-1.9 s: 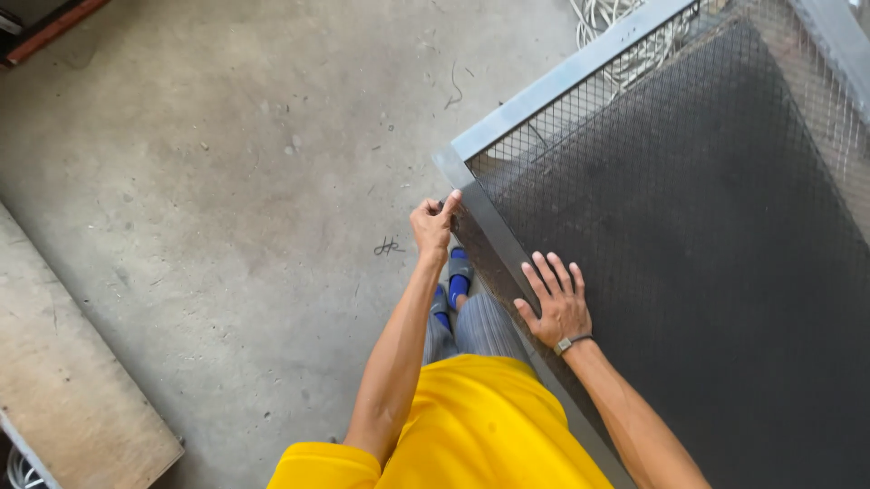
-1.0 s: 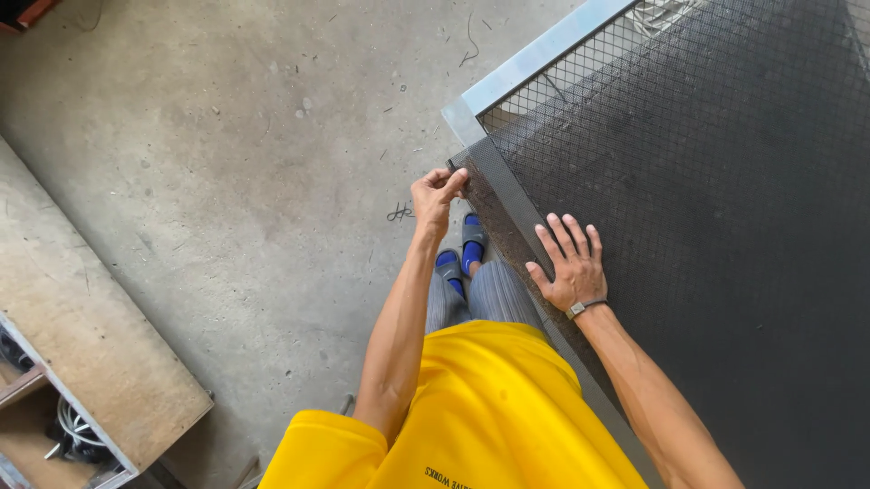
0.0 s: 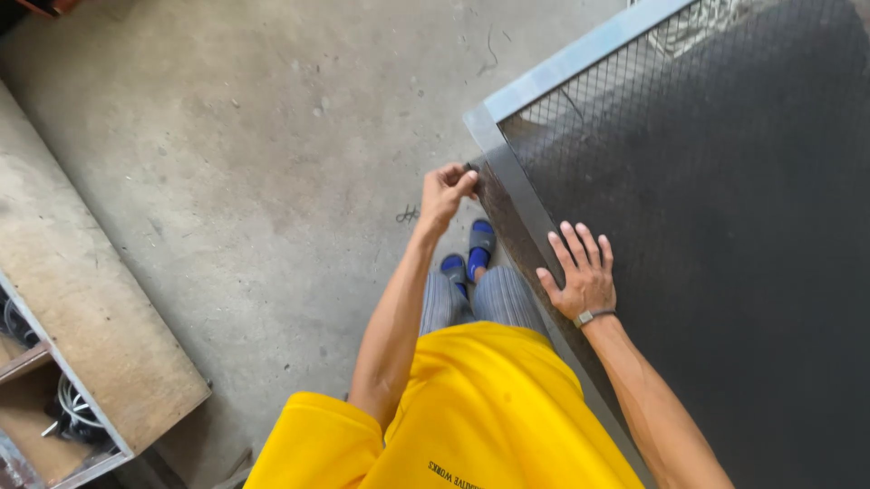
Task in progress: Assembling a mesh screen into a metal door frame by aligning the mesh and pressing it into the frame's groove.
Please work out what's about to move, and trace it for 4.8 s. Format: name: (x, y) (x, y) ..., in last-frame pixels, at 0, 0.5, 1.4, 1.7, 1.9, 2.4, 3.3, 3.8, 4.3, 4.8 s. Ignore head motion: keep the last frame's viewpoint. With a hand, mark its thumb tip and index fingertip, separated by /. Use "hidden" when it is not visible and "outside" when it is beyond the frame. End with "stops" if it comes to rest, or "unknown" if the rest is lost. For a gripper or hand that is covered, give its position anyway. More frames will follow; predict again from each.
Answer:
black mesh screen sheet: (727, 244) (720, 263) (715, 274) (712, 263) (715, 254) (707, 266) (701, 275) (699, 276) (703, 273) (703, 268)

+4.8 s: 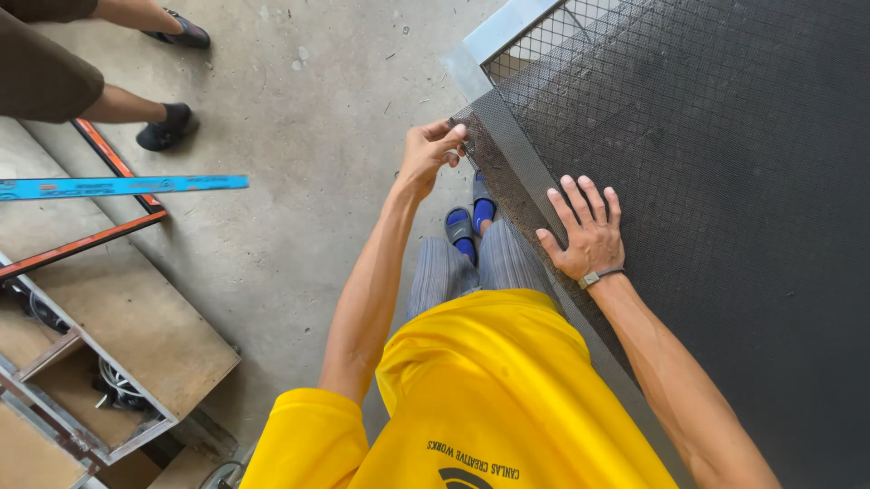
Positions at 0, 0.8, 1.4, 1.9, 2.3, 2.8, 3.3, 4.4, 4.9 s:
black mesh screen sheet: (727, 211) (738, 204) (739, 196) (733, 213) (685, 257) (685, 257) (685, 257) (673, 208) (687, 181)
left hand: (465, 129)/(464, 127) (457, 127)/(465, 128) (463, 121)/(469, 124) (466, 124)/(458, 117) (444, 156)/(427, 107) (528, 159)/(543, 109) (446, 170)/(465, 150) (682, 358)/(719, 347) (685, 360)/(719, 345)
right hand: (539, 230)/(551, 189) (538, 232)/(551, 191) (540, 230)/(552, 189) (540, 230)/(552, 189) (558, 226)/(569, 188) (458, 241)/(475, 208) (436, 275)/(445, 261) (613, 384)/(593, 378) (605, 403)/(585, 362)

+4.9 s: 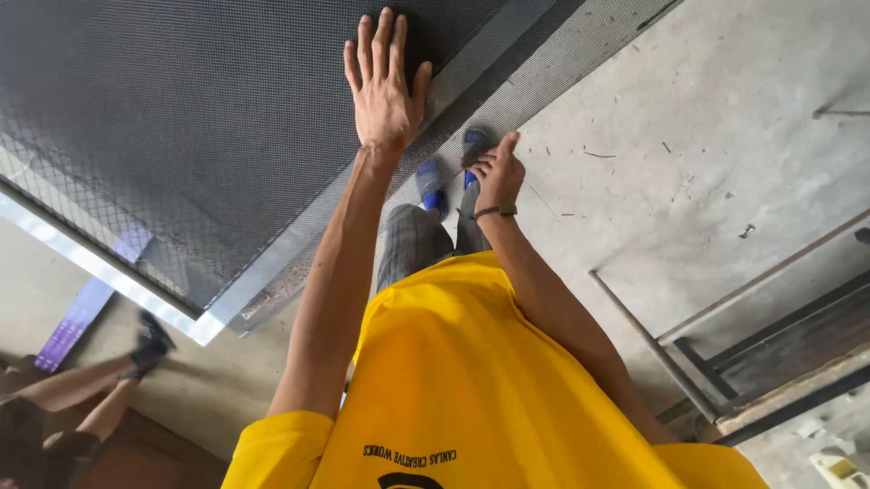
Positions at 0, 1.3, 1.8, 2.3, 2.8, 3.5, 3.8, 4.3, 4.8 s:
black mesh screen sheet: (231, 109) outside outside outside outside outside outside outside outside
left hand: (427, 62)/(400, 17) (452, 29)/outside outside outside outside outside outside outside outside
right hand: (518, 136)/(480, 151) (609, 32)/(625, 38) (621, 24)/(613, 36) (613, 30)/(620, 29) (618, 16)/(623, 14) (647, 0)/(642, 10) (629, 15)/(652, 1) (630, 19)/(619, 42) outside

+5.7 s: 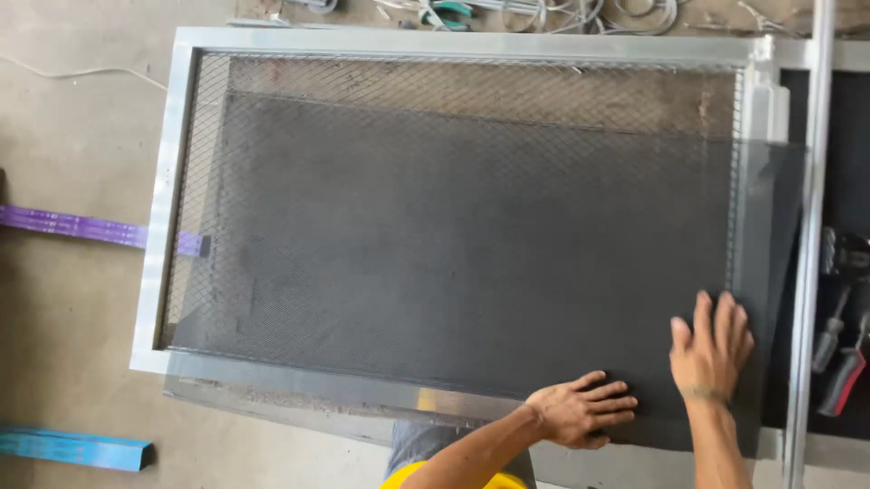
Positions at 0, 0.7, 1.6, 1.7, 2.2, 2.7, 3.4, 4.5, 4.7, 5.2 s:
black mesh screen sheet: (483, 272) (513, 295) (287, 253) (286, 252) (281, 252) stops
left hand: (610, 449)/(635, 419) (640, 457)/(667, 432) (474, 261)/(468, 225) stops
right hand: (679, 327)/(704, 301) outside (584, 191)/(594, 189) (587, 193)/(595, 189) (586, 183)/(594, 180) (585, 191)/(602, 186) (626, 194)/(619, 192) (614, 190)/(597, 197) (619, 173)/(618, 199) (611, 188)/(602, 195)

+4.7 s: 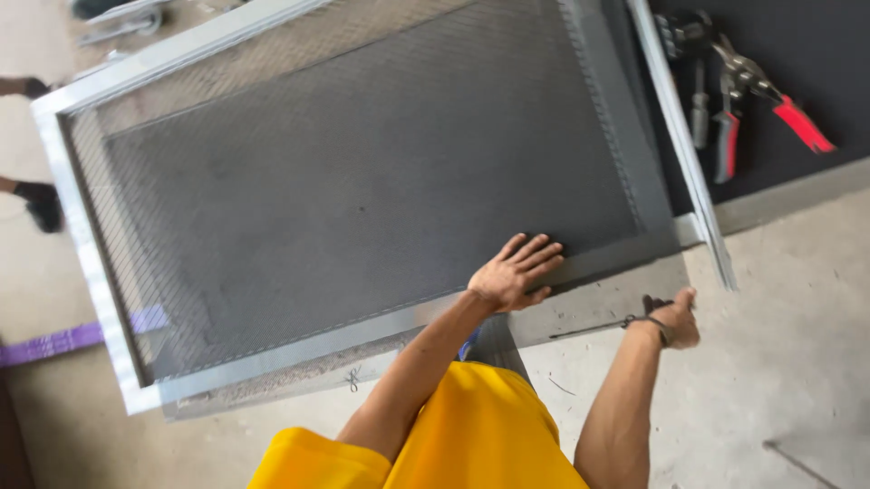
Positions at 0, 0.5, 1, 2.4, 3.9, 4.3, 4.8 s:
left hand: (551, 289)/(564, 257) (551, 289)/(564, 255) (552, 290)/(564, 258) (548, 289)/(560, 259) outside (343, 486)/(345, 482) (276, 465)/(299, 454)
right hand: (696, 297)/(682, 319) (696, 298)/(681, 302) (709, 296)/(691, 298) (694, 302)/(678, 308) (607, 263)/(634, 246) (305, 210)/(307, 181) (327, 395)/(319, 397)

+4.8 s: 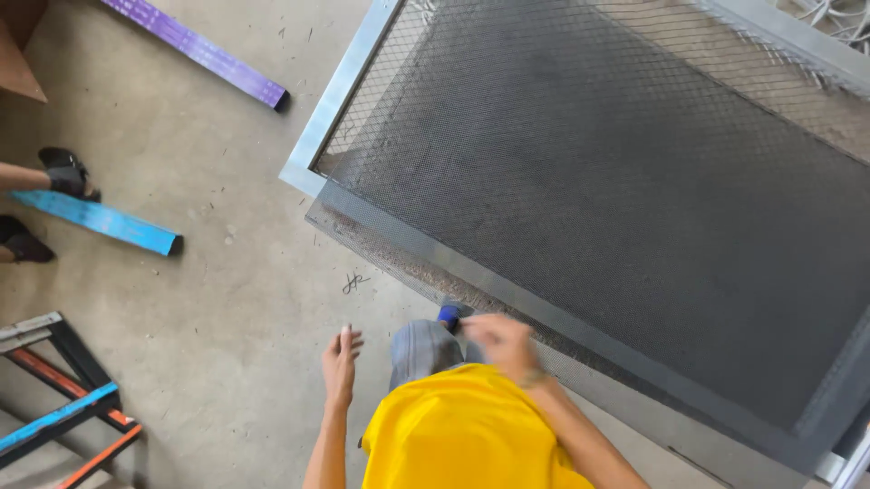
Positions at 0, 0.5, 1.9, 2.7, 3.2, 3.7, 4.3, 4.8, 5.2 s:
black mesh screen sheet: (598, 217) (607, 225) (621, 143) (613, 187) (592, 167) (578, 179) (597, 174) (573, 197) (572, 188)
left hand: (345, 330)/(359, 334) (351, 233)/(346, 242) (289, 88)/(209, 52) (369, 182)/(354, 185) (377, 183)/(359, 207) (398, 167)/(381, 162) (502, 212)/(490, 173) (513, 227)/(503, 181) (517, 227)/(511, 185)
right hand: (476, 330)/(464, 325) outside outside (718, 413)/(755, 398) (760, 411)/(759, 411) (783, 413)/(793, 421) (724, 318)/(765, 316) (722, 326)/(765, 318) (729, 321)/(771, 312)

